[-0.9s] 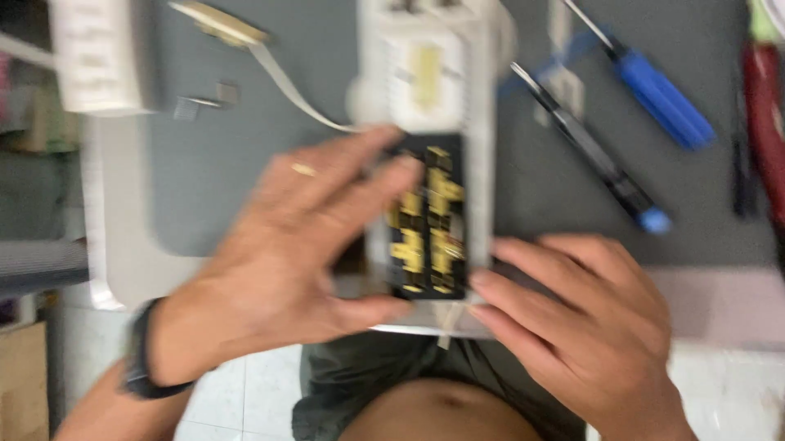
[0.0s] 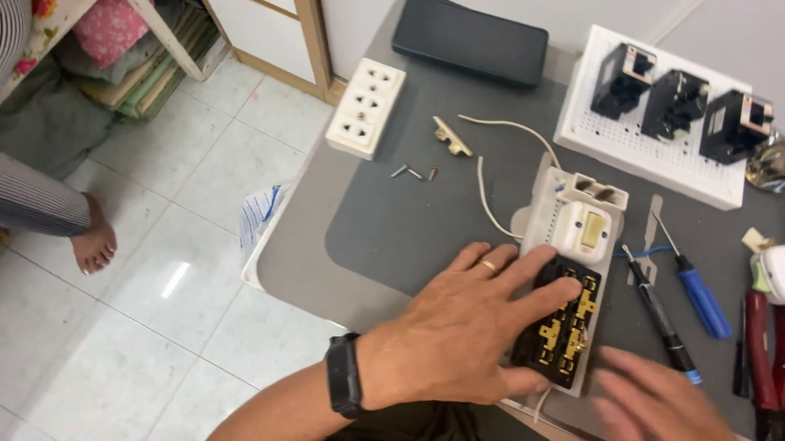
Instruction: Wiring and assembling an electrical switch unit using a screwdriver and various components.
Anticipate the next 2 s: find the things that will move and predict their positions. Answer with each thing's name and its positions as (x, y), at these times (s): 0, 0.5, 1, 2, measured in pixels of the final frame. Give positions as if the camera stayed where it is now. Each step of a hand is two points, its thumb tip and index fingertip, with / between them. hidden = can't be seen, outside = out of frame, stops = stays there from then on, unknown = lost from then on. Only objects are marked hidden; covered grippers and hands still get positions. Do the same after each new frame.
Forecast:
small silver screw: (415, 174) (415, 174) (422, 172) (453, 203)
left hand: (533, 384)/(570, 283) (534, 378)/(564, 282) (528, 373)/(565, 279) (546, 394)/(578, 307)
right hand: (605, 418)/(608, 377) (471, 207)/(454, 174) (417, 182)/(420, 169) (521, 238)/(533, 249)

